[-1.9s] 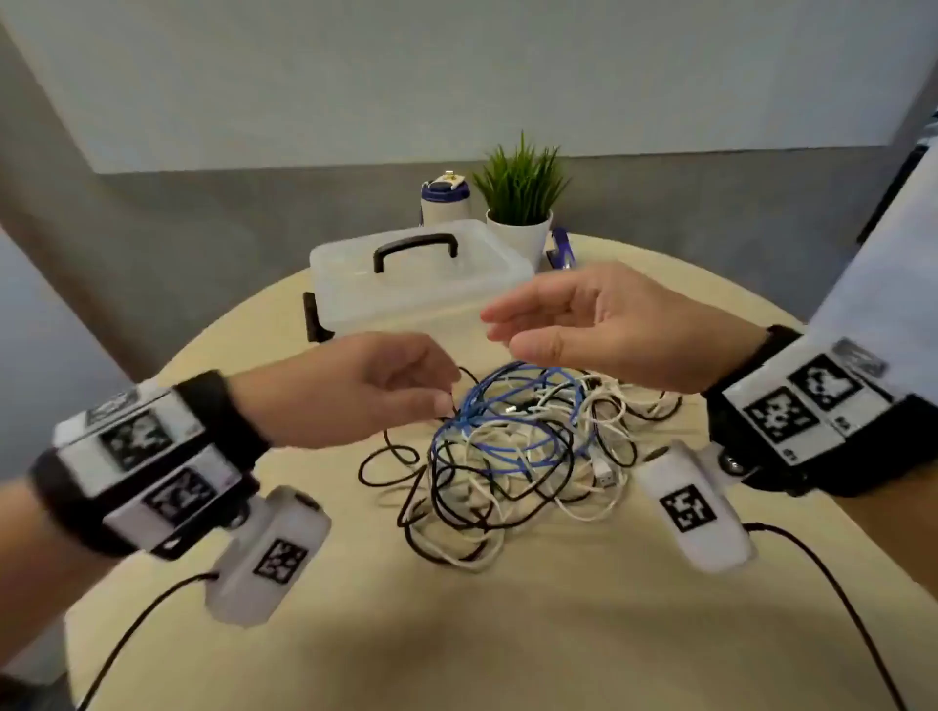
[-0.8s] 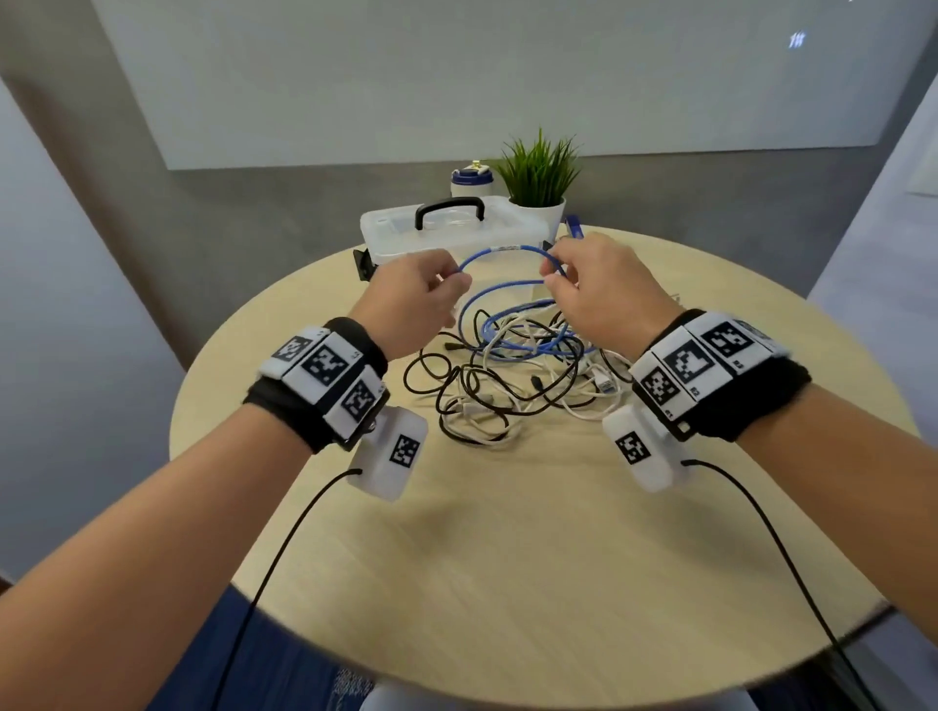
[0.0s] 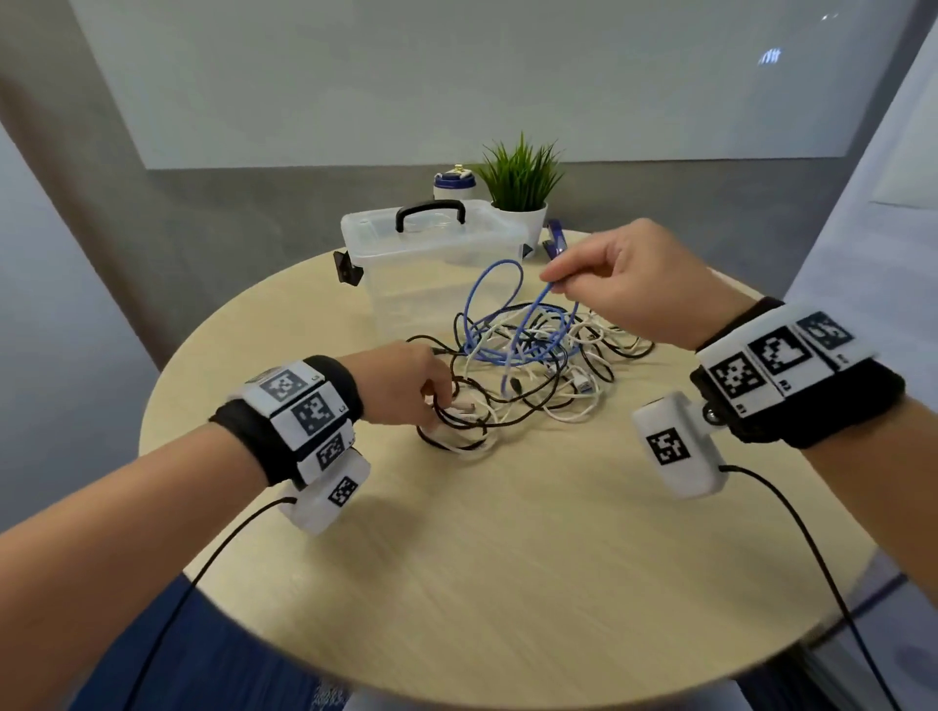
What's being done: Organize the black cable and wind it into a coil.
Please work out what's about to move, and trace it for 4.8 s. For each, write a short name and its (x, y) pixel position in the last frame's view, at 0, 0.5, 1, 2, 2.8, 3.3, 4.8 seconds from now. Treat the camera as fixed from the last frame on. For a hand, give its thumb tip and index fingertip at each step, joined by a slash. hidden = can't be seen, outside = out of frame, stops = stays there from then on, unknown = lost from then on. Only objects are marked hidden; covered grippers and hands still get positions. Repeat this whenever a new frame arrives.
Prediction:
black cable: (469, 403) (444, 398) (450, 324) (518, 300) (494, 382) (496, 330) (535, 327)
blue cable: (513, 323) (523, 329) (520, 324) (514, 337) (505, 339) (511, 360) (506, 356)
tangled white cables: (531, 374) (531, 374) (531, 374) (531, 374) (531, 374) (531, 374) (504, 391)
left hand: (441, 417)/(449, 406) (397, 364)/(416, 357) (420, 241)/(421, 249) (450, 305)/(459, 269) (450, 316)/(452, 322) (496, 269)/(503, 291) (500, 309)/(488, 287)
right hand: (563, 277)/(539, 279) (546, 279)/(539, 281) (558, 281)/(516, 270) (537, 196)/(516, 202) (525, 302)/(516, 321) (518, 303)/(511, 303) (555, 258)/(544, 266)

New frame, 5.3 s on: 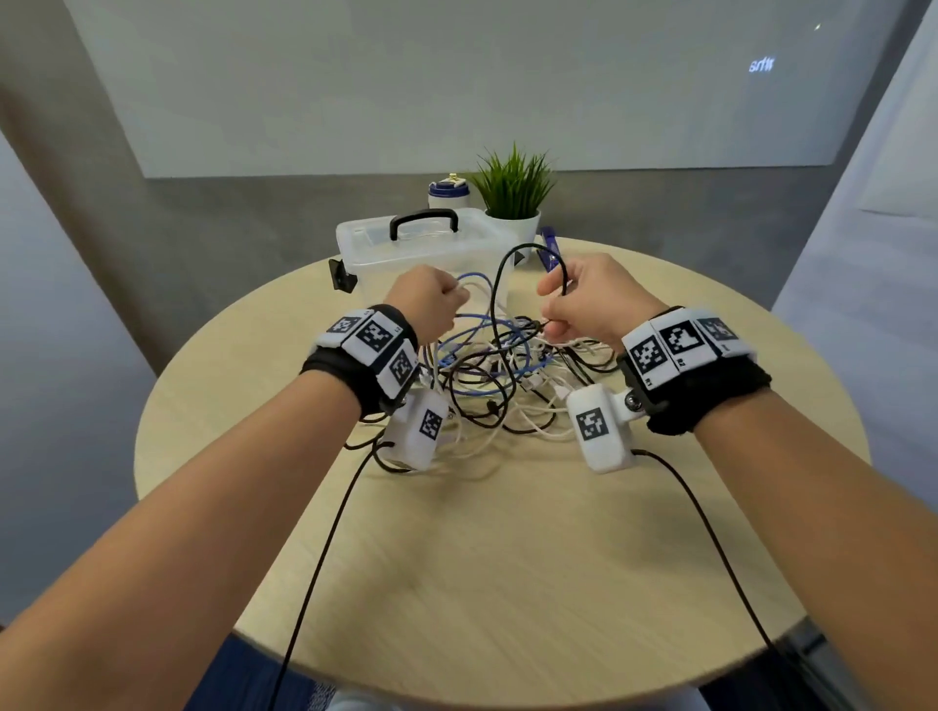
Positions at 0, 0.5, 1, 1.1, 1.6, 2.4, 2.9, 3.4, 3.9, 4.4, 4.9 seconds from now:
black cable: (501, 337) (506, 355) (501, 378) (503, 374) (496, 395) (493, 426) (500, 413) (527, 308) (517, 330) (495, 338) (511, 387)
blue cable: (484, 344) (461, 337) (457, 343) (462, 371) stops
tangled white cables: (501, 384) (485, 372) (476, 386) (481, 398) (489, 410) (472, 383) (471, 392) (495, 389) (505, 431) stops
left hand: (464, 286)/(456, 313) (421, 289)/(424, 311) (446, 297)/(437, 283) (457, 308)/(450, 258) (498, 313)/(491, 331) (476, 269)/(485, 289) (470, 275)/(481, 263) (486, 306)/(479, 288) (489, 254)/(497, 263) (456, 146)/(462, 158) (501, 318)/(519, 307)
right hand: (550, 304)/(542, 293) (579, 256)/(570, 273) (546, 316)/(544, 329) (547, 306)/(538, 311) (535, 323)/(533, 295) (495, 356)/(519, 360) (501, 309)/(496, 310) (565, 155)/(571, 148) (520, 263)/(515, 243) (520, 320)/(518, 300) (573, 233)/(547, 247)

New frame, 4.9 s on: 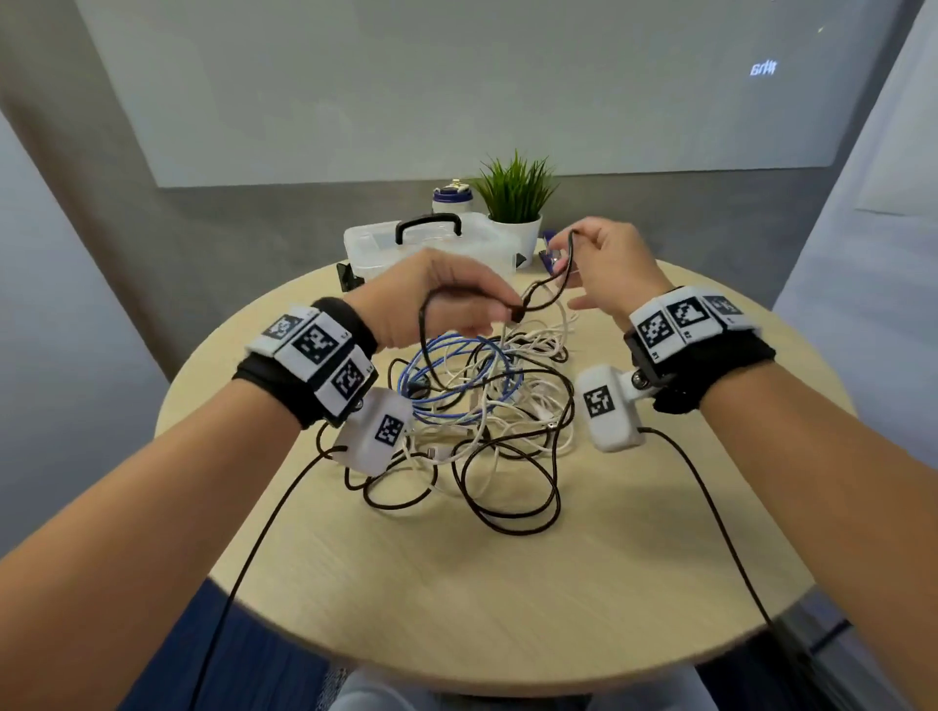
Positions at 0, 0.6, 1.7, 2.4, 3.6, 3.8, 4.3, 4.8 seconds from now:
black cable: (513, 381) (524, 384) (527, 404) (571, 301) (567, 324) (549, 336) (523, 344) (553, 337)
left hand: (502, 314)/(520, 303) (536, 336)/(534, 321) (510, 360)/(513, 307) (433, 305)/(444, 283) (496, 244)/(507, 274) (455, 199)/(473, 230) (425, 252)/(443, 257) (532, 344)/(530, 360)
right hand: (571, 234)/(547, 247) (548, 231)/(528, 226) (525, 325)/(522, 334) (613, 176)/(604, 205) (543, 263)/(531, 280) (537, 297)/(533, 311) (556, 264)/(554, 281) (579, 253)/(551, 252)

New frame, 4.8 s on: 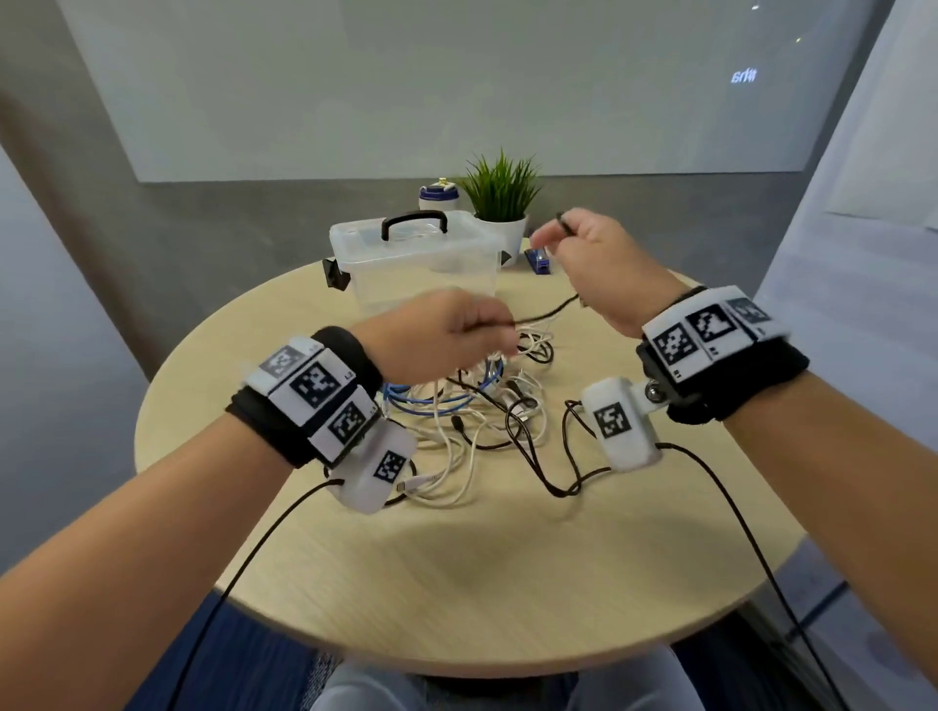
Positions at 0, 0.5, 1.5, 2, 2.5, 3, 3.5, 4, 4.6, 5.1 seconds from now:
black cable: (535, 330) (501, 324) (494, 338) (491, 417) (488, 415) (453, 307) (484, 280) (487, 292) (507, 327) (463, 305)
left hand: (514, 336)/(512, 352) (461, 257)/(473, 274) (479, 259)/(479, 279) (518, 303)/(509, 322) (493, 335)/(497, 333) (384, 254)/(380, 265) (411, 332)/(403, 355) (478, 301)/(474, 310) (512, 385)/(518, 404) (450, 278)/(455, 276)
right hand: (560, 249)/(533, 248) (504, 246)/(518, 292) (510, 223)/(512, 275) (487, 247)/(475, 271) (492, 267)/(480, 289) (483, 319)/(483, 340) (515, 188)/(512, 222) (503, 217)/(501, 245) (489, 209)/(491, 230) (478, 268)/(482, 297)

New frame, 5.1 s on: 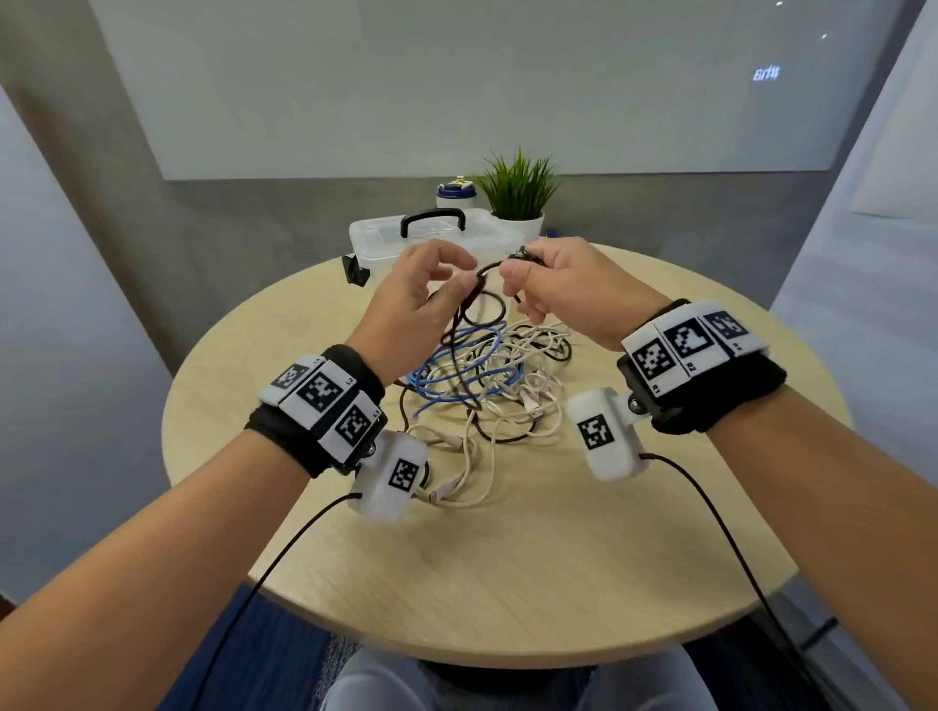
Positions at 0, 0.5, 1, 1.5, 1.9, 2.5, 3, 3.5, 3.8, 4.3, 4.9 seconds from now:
black cable: (484, 301) (505, 314) (515, 277) (519, 293) (499, 298) (499, 312) (519, 271) (519, 267) (506, 274) (541, 257) (507, 291)
left hand: (470, 274)/(476, 273) (459, 309)/(488, 334) (468, 322)/(463, 333) (497, 360)/(487, 369) (445, 269)/(465, 281) (405, 253)/(419, 282) (472, 361)/(458, 368) (466, 352)/(479, 322) (482, 300)/(468, 275) (498, 380)/(492, 382) (470, 279)/(474, 296)
right hand: (499, 264)/(502, 293) (520, 253)/(520, 283) (528, 234)/(527, 265) (500, 260)/(506, 266) (493, 288)/(495, 309) (496, 273)/(516, 310) (534, 201)/(536, 242) (535, 220)/(524, 242) (526, 225)/(516, 252) (550, 206)/(539, 211) (480, 286)/(505, 312)

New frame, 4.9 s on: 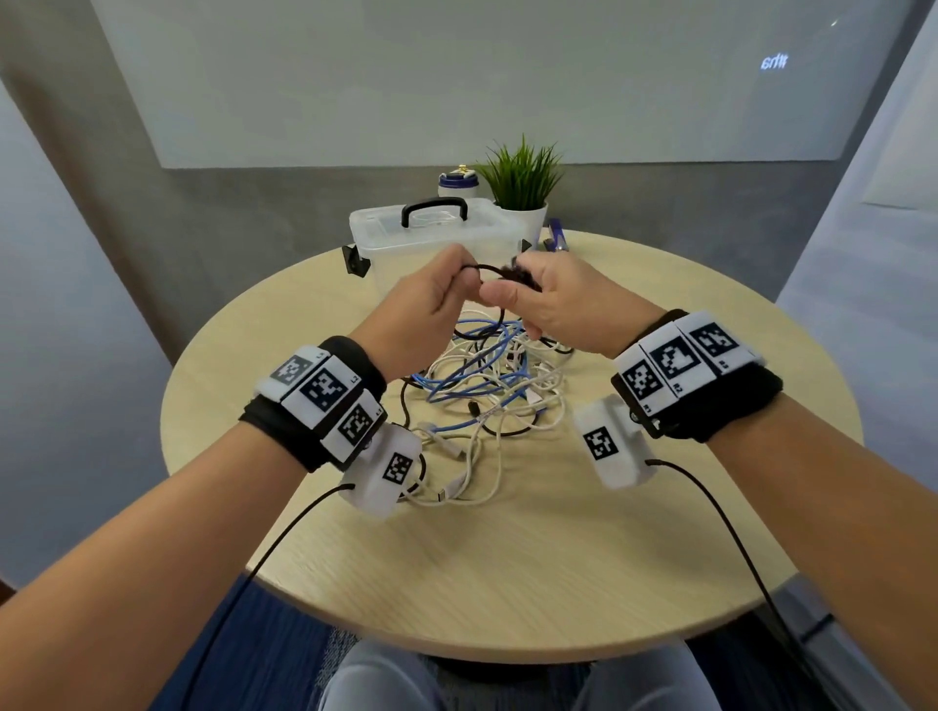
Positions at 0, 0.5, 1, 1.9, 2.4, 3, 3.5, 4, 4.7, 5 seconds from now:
black cable: (510, 281) (528, 242) (531, 225) (516, 299) (489, 293) (486, 285) (483, 277) (478, 277) (481, 272) (502, 250)
left hand: (473, 269)/(476, 287) (484, 319)/(480, 336) (504, 339)/(500, 352) (513, 290)/(525, 290) (484, 256)/(478, 295) (455, 272)/(474, 277) (464, 288)/(476, 278) (461, 275)/(452, 269) (460, 285)/(452, 279) (476, 311)/(478, 316)
right hand: (483, 277)/(507, 303) (536, 184)/(526, 216) (506, 240)/(509, 248) (503, 222)/(518, 269) (499, 255)/(490, 271) (497, 264)/(485, 275) (498, 259)/(486, 268) (492, 261)/(478, 270) (500, 250)/(484, 257) (522, 231)/(502, 239)

